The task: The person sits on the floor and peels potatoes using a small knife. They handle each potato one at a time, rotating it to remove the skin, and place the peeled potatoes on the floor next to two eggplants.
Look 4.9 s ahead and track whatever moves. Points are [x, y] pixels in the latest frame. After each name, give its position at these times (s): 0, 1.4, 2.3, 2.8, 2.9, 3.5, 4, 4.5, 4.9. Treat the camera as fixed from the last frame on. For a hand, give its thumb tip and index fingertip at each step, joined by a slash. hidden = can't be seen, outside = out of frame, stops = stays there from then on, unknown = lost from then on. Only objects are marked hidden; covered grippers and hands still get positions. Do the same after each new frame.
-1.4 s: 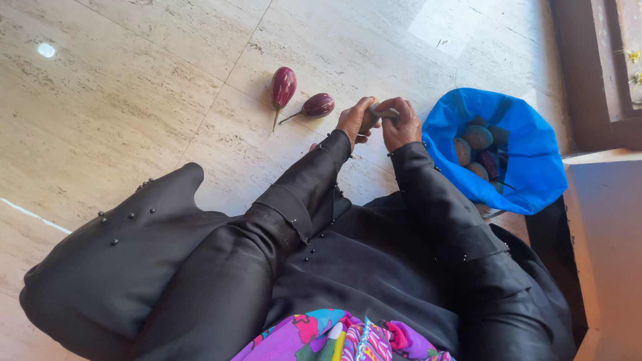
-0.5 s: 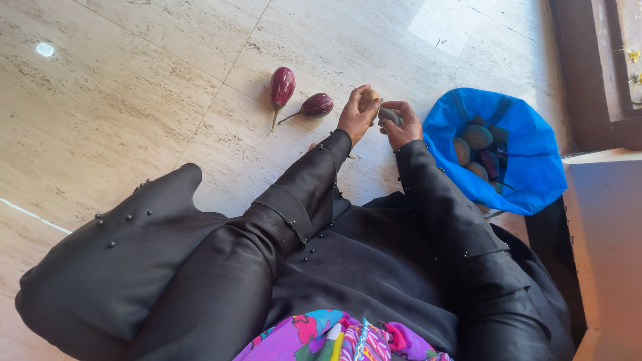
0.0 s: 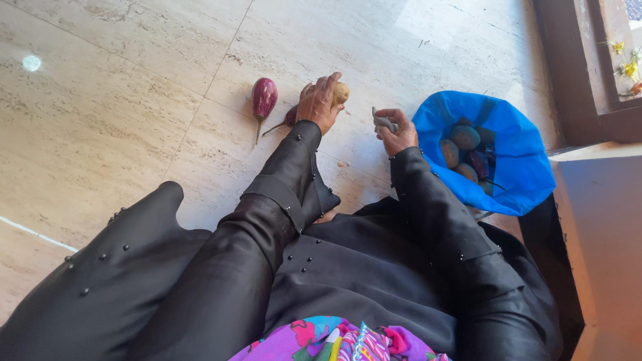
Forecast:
smooth brown potato: [465, 174] [465, 174] [465, 174] [465, 174] [465, 174] [465, 174] [467, 163] [468, 150] [396, 169]
small grey knife: [383, 122] [457, 97] [517, 138] [511, 156] [511, 157] hidden hidden [484, 157] [422, 160]
blue fabric bag: [483, 152] [502, 155] [484, 164] [481, 141] [481, 134] [480, 151] stops
left hand: [342, 107]/[339, 73] [422, 226]/[402, 217] [400, 248]/[399, 241] [396, 237]/[388, 229] [396, 233]/[390, 228] [398, 237]/[390, 234] [404, 203]/[397, 206] [404, 159]/[404, 161] [397, 147]/[402, 152]
right hand: [380, 128]/[379, 115] [453, 100]/[453, 88] [514, 141]/[515, 131] [518, 164]/[505, 143] [521, 167]/[504, 145] [470, 171]/[478, 161] [479, 170]/[483, 159] [463, 153]/[480, 143] [410, 160]/[412, 154]

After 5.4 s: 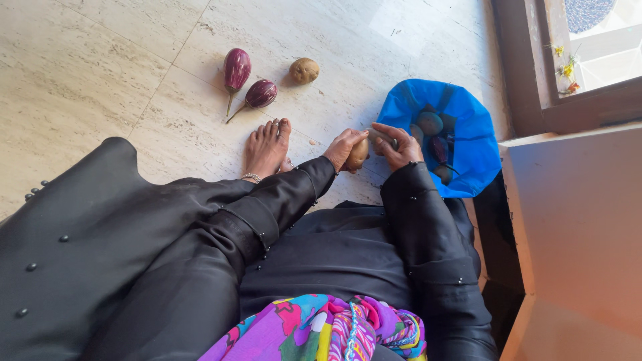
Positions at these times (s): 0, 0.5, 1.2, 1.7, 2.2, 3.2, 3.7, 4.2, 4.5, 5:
smooth brown potato: [356, 152] [345, 141] [350, 144] [352, 148] [342, 142] [346, 147] [344, 140] [350, 143] stops
small grey knife: [384, 139] [368, 150] [376, 141] [378, 137] [363, 148] [376, 137] [370, 144] [373, 137] stops
left hand: [365, 130]/[364, 138] [354, 123]/[344, 126] [355, 124]/[362, 134] [358, 127]/[362, 141] [340, 121]/[344, 128] [341, 122]/[351, 126] [343, 119]/[348, 128] [351, 123]/[357, 137] [360, 126]/[351, 134] [357, 130]/[360, 135]
right hand: [377, 139]/[374, 126] [363, 157]/[358, 145] [370, 144]/[368, 133] [373, 141]/[373, 126] [361, 153]/[356, 143] [369, 142]/[369, 128] [364, 148]/[360, 137] [366, 144]/[368, 128] [366, 150]/[366, 128] [373, 145]/[366, 130]

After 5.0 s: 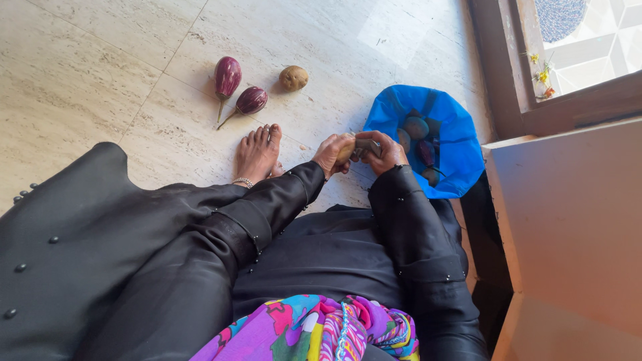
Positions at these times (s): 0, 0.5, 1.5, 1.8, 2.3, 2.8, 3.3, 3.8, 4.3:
small grey knife: [367, 145] [365, 146] [363, 148] [361, 151] [366, 143] [363, 149] [367, 144] [367, 145] [356, 156]
left hand: [349, 136]/[353, 142] [342, 131]/[352, 146] [337, 128]/[343, 138] [344, 133]/[333, 139] [345, 129]/[351, 147] [352, 135]/[339, 137] [349, 132]/[349, 153] [333, 123]/[344, 136] [332, 130]/[344, 130]
right hand: [365, 151]/[359, 136] [358, 153]/[358, 139] [359, 150]/[354, 142] [359, 156]/[350, 148] [358, 149]/[359, 138] [357, 154]/[358, 145] [363, 148]/[359, 138] [360, 149]/[360, 139] [352, 162]/[351, 152]

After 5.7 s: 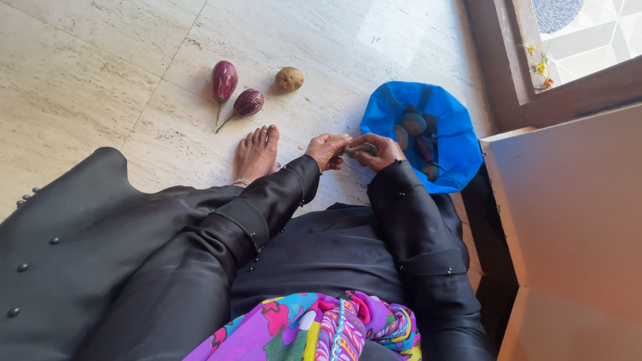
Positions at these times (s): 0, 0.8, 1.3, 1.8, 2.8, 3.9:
left hand: [349, 137]/[344, 141] [340, 130]/[342, 134] [343, 136]/[347, 146] [337, 130]/[342, 137] [340, 126]/[340, 135] [339, 131]/[344, 132]

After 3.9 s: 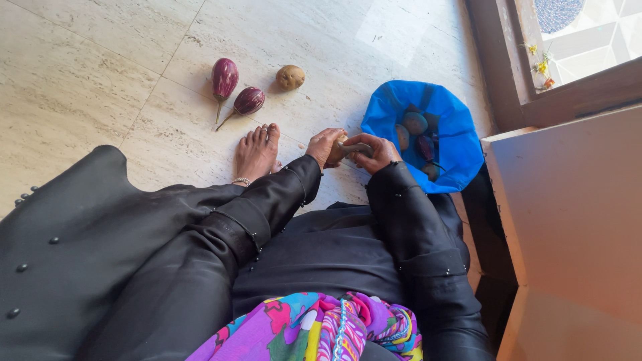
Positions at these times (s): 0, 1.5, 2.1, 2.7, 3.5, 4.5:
smooth brown potato: [336, 149] [336, 147] [341, 159] [345, 139] [350, 152] [337, 153]
left hand: [339, 130]/[344, 131] [339, 123]/[346, 136] [348, 131]/[354, 150] [359, 150]/[342, 129] [365, 166]/[360, 143] [344, 129]/[345, 137]
right hand: [355, 155]/[348, 144] [353, 159]/[347, 150] [357, 147]/[355, 140] [361, 149]/[360, 137] [365, 151]/[353, 141] [360, 152]/[351, 145]

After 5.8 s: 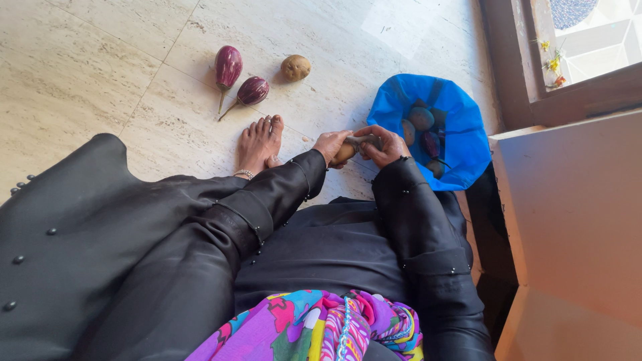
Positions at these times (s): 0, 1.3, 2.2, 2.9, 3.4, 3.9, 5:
smooth brown potato: [344, 150] [343, 145] [341, 148] [370, 128] [371, 136] [371, 138] hidden
small grey knife: [364, 140] [366, 143] [361, 144] [386, 125] [385, 128] [384, 129] hidden
left hand: [350, 129]/[352, 139] [352, 128]/[352, 139] [346, 123]/[351, 132] [378, 120]/[360, 118] [333, 154]/[331, 126] [278, 152]/[280, 120] [415, 116]/[415, 93]
right hand: [364, 144]/[357, 137] [362, 148]/[361, 139] [357, 151]/[355, 140] [374, 125]/[380, 112] [373, 133]/[376, 118] stops

